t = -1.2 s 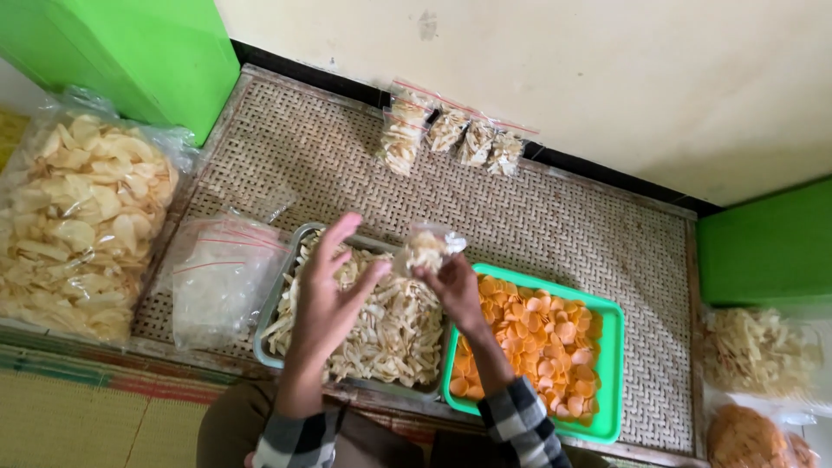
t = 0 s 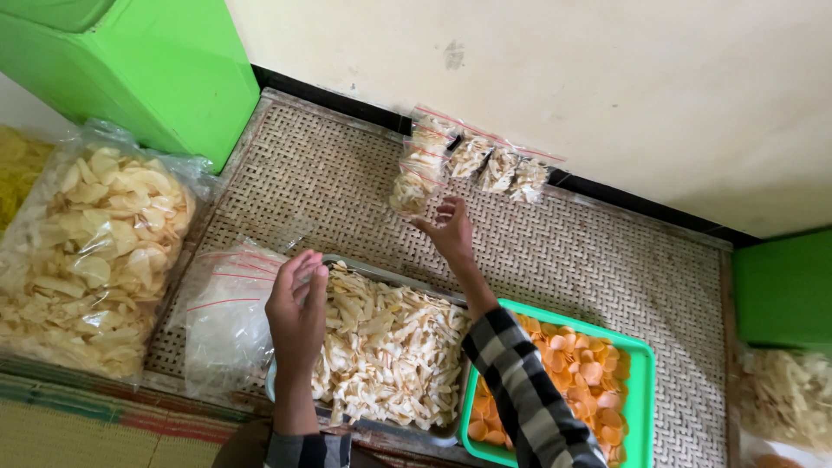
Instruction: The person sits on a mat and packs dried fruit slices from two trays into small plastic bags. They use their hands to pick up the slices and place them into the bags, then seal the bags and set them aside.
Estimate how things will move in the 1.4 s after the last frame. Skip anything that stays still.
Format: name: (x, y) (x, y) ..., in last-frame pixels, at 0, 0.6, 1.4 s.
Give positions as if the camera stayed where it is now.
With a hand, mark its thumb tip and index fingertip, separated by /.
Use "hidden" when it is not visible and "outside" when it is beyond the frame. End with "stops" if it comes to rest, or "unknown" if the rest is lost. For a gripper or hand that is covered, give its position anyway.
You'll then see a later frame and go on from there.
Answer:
left hand: (321, 274)/(312, 254) (397, 424)/(393, 433) outside
right hand: (414, 220)/(444, 201) (395, 424)/(395, 400) (384, 427)/(387, 412)

